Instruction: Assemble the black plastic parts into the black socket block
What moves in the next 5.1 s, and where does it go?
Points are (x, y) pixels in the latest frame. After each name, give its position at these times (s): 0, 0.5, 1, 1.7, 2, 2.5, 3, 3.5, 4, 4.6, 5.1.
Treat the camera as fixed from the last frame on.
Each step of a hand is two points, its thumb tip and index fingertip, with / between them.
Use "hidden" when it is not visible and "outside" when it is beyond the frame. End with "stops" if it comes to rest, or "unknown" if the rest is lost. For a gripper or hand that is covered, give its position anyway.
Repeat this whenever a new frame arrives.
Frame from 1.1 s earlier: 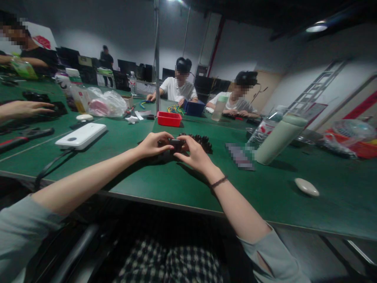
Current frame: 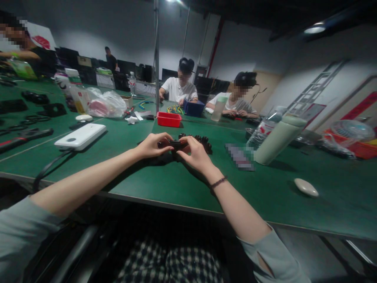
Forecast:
left hand: (173, 149)/(172, 143) (170, 139)/(171, 140) (162, 126)/(164, 130) (161, 130)/(161, 129) (168, 141)/(169, 138) (173, 147)/(175, 138) (174, 149)/(178, 140) (172, 149)/(176, 144) (170, 147)/(173, 145) stops
right hand: (179, 152)/(178, 144) (180, 151)/(179, 145) (182, 151)/(180, 146) (186, 150)/(184, 146) (187, 149)/(185, 145) (188, 149)/(186, 145) (188, 151)/(185, 147) (188, 152)/(186, 149) (187, 153)/(185, 150) (186, 154)/(184, 153) (185, 155)/(182, 149)

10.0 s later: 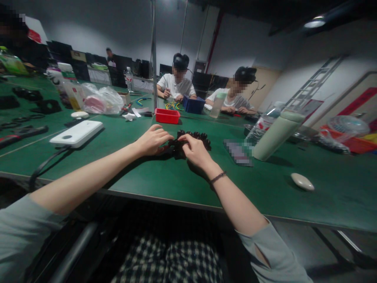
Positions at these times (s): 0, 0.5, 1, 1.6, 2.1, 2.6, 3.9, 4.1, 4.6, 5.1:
right hand: (186, 145)/(177, 142) (179, 147)/(177, 143) (179, 148)/(177, 143) (180, 147)/(179, 138) (181, 147)/(179, 137) (181, 146)/(179, 137) (180, 147)/(179, 138) stops

